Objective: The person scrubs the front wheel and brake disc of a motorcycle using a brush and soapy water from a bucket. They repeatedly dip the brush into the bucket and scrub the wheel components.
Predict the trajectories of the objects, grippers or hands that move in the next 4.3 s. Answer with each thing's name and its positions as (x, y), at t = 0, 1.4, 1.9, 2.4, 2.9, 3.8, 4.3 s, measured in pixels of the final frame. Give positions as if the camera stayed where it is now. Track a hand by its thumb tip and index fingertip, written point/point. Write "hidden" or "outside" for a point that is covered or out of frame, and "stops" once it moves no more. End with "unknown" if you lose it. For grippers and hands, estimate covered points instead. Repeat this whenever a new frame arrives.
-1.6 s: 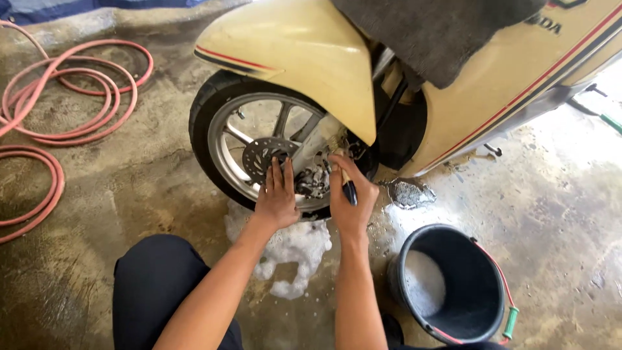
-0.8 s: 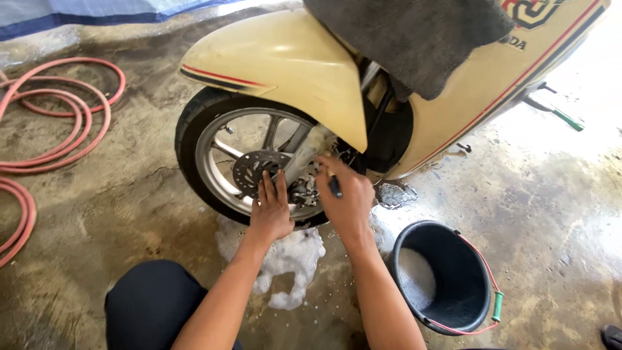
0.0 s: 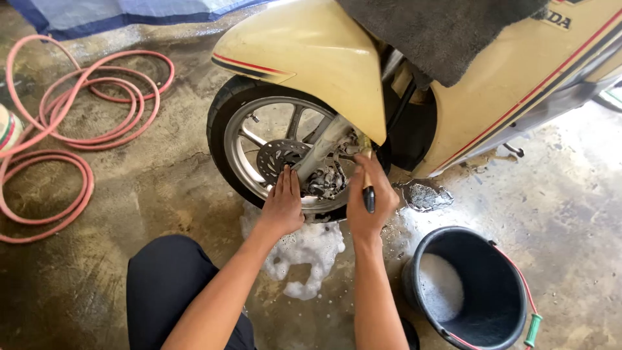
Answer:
paintbrush with black-tipped wooden handle: (366, 173) (351, 177) (358, 172) (360, 173) (357, 169) (360, 171) (354, 175)
right hand: (361, 170)/(355, 154) (346, 169)/(334, 163) (354, 170)/(346, 160) (356, 170)/(345, 162) (354, 172)/(344, 165) (359, 176)/(348, 169) (354, 179)/(345, 170)

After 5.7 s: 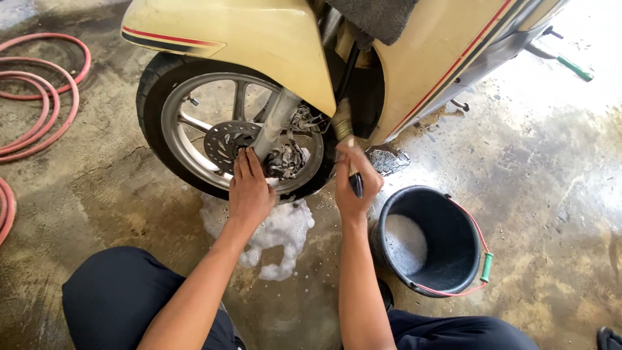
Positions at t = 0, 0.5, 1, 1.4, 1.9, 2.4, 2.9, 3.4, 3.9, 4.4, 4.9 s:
paintbrush with black-tipped wooden handle: (348, 148) (347, 145) (362, 159) (421, 208) (390, 234) (437, 205) (369, 174) (324, 149) stops
left hand: (267, 186)/(249, 149) (267, 188)/(247, 148) (275, 182)/(261, 135) (336, 211)/(352, 177) (336, 250)/(345, 236) (335, 234)/(350, 214) (281, 179)/(289, 147) (263, 178)/(251, 139) (265, 181)/(254, 140) (263, 179)/(253, 137) (261, 177)/(247, 138)
right hand: (345, 160)/(337, 147) (338, 150)/(334, 139) (363, 169)/(354, 160) (416, 208)/(412, 202) (388, 237)/(389, 230) (439, 200)/(435, 198) (371, 178)/(366, 169) (324, 155)/(318, 147) (324, 151)/(317, 156) (326, 155)/(315, 148) (323, 157)/(313, 149)

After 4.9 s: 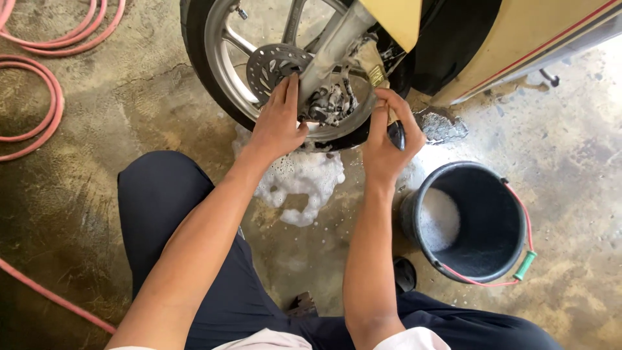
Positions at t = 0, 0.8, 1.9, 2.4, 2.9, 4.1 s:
paintbrush with black-tipped wooden handle: (383, 94) (383, 90) (374, 86) (362, 80) (358, 86) (354, 102)
left hand: (302, 121)/(296, 72) (297, 125)/(296, 75) (294, 126)/(296, 83) stops
right hand: (383, 103)/(375, 90) (381, 100)/(372, 86) (371, 87)/(362, 65) (355, 82)/(348, 61) (352, 86)/(345, 62) (350, 101)/(339, 88)

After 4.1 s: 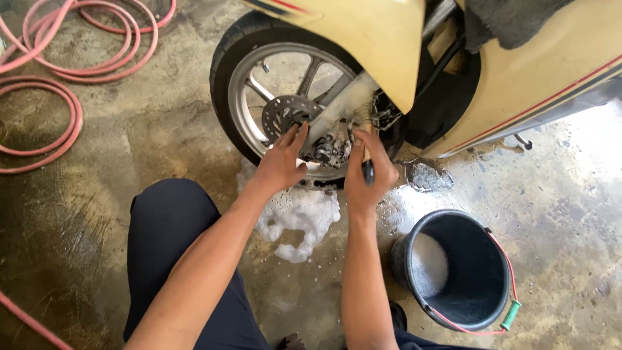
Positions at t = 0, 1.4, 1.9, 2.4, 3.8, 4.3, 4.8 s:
paintbrush with black-tipped wooden handle: (365, 144) (381, 139) (383, 138) (380, 140) (386, 142) (383, 140) (390, 141)
right hand: (361, 143)/(353, 132) (379, 146)/(374, 132) (379, 147)/(375, 132) (379, 147)/(372, 134) (384, 149)/(379, 137) (383, 146)/(379, 133) (384, 145)/(382, 130)

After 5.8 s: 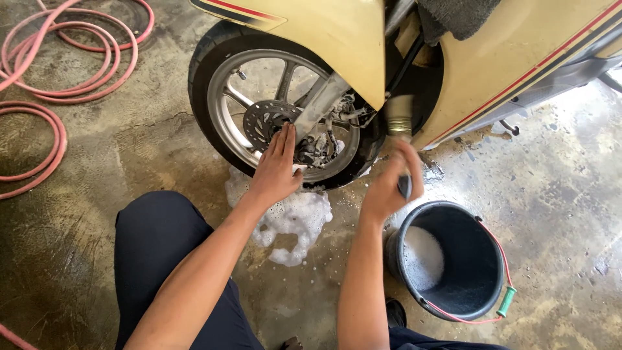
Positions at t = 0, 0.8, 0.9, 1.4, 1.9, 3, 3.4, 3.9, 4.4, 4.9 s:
paintbrush with black-tipped wooden handle: (401, 146) (376, 147) (371, 151) (376, 147) (375, 144) (390, 146) (389, 151) (394, 145) (403, 145) (391, 142)
right hand: (394, 149)/(394, 138) (378, 156)/(371, 149) (367, 158)/(361, 147) (377, 153)/(376, 144) (378, 148)/(380, 139) (385, 155)/(381, 142) (383, 156)/(380, 146) (389, 155)/(386, 143) (397, 153)/(397, 144) (384, 153)/(382, 146)

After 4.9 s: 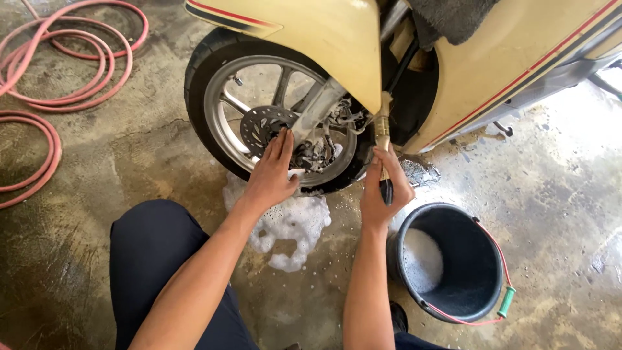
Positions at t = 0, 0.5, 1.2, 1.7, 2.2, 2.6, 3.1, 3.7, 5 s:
paintbrush with black-tipped wooden handle: (384, 149) (364, 152) (362, 150) (361, 148) (364, 146) (342, 146) (347, 142) (346, 140) (342, 158)
right hand: (377, 160)/(375, 153) (363, 160)/(359, 150) (363, 160)/(357, 148) (360, 158)/(355, 146) (363, 154)/(360, 137) (343, 151)/(337, 141) (346, 148)/(340, 134) (340, 141)/(332, 130) (342, 165)/(331, 150)

